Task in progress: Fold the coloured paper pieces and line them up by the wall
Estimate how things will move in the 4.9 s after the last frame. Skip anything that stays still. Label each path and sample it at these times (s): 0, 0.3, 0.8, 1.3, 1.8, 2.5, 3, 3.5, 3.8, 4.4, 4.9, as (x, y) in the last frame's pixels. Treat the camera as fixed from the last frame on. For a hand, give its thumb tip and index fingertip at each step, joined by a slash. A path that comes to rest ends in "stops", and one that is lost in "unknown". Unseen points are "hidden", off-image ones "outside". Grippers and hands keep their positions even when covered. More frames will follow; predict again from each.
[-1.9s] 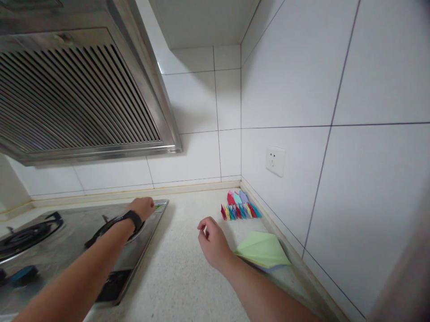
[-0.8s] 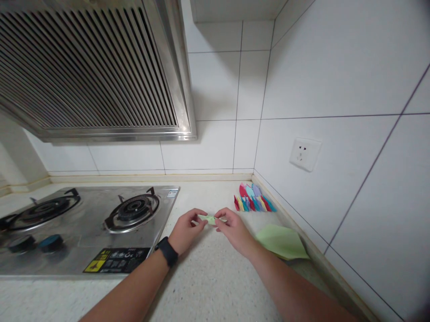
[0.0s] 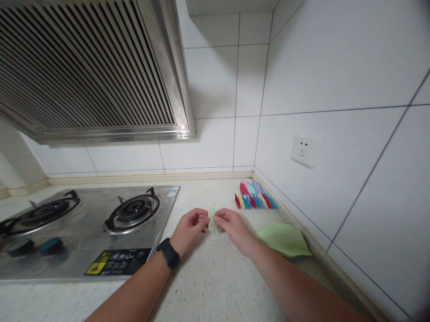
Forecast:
left hand: (210, 220)/(209, 217) (209, 218)/(210, 218) (210, 221)/(210, 221) (211, 224)/(208, 229) (209, 222)/(208, 226) (209, 222)/(211, 223) (209, 223)/(209, 220) (211, 229)/(216, 225) (211, 225)/(213, 225) (212, 223)/(211, 221) (210, 220)/(211, 222)
right hand: (214, 219)/(214, 220) (214, 217)/(213, 219) (215, 219)/(214, 223) (214, 222)/(215, 225) (216, 220)/(215, 222) (216, 221)/(216, 221) (217, 218)/(218, 219) (219, 220)/(220, 222) (217, 223)/(218, 222) (218, 221)/(219, 224) (216, 228)/(218, 230)

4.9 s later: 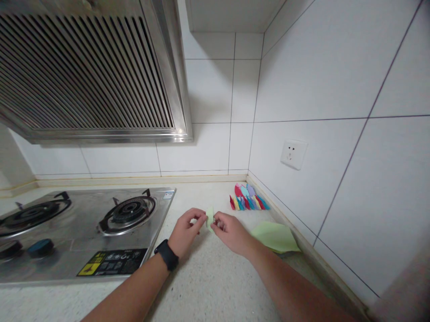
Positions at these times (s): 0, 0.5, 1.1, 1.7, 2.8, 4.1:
small light-green folded paper piece: (210, 218) (210, 220) (212, 216) (212, 220) (209, 219) (211, 209)
left hand: (206, 217)/(207, 220) (207, 218)/(206, 224) (209, 223)/(208, 218) (213, 241)/(208, 204) (210, 234)/(209, 207) (215, 215)/(213, 225)
right hand: (212, 226)/(214, 227) (213, 224)/(216, 228) (214, 219)/(218, 222) (214, 220)/(217, 222) (211, 231)/(215, 231) (216, 217)/(218, 222)

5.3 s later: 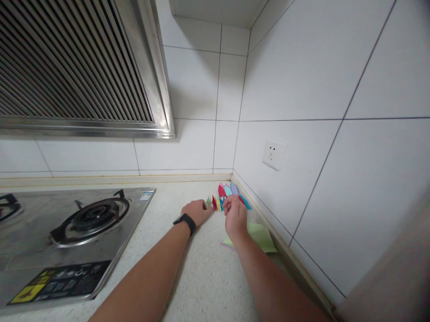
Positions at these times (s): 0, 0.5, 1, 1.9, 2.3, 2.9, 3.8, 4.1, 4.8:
left hand: (213, 206)/(206, 212) (214, 210)/(208, 213) (213, 210)/(209, 213) (206, 206)/(203, 213) (189, 224)/(192, 221) (179, 285)/(181, 254) (179, 287)/(181, 256) (179, 288)/(181, 256) (179, 262)/(178, 234)
right hand: (234, 196)/(224, 207) (233, 196)/(223, 207) (232, 196)/(222, 207) (221, 203)/(213, 214) (183, 253)/(184, 254) (180, 313)/(178, 278) (243, 263)/(238, 251) (242, 259)/(238, 248) (174, 249)/(172, 227)

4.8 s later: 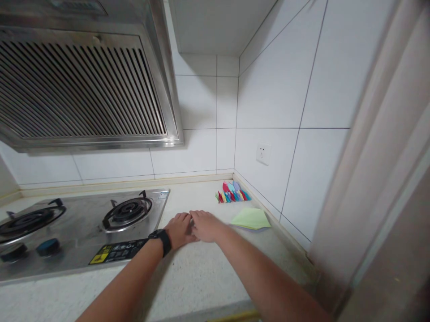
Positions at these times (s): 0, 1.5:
left hand: (198, 238)/(195, 220) (188, 210)/(184, 231)
right hand: (193, 229)/(189, 214) (184, 222)/(178, 220)

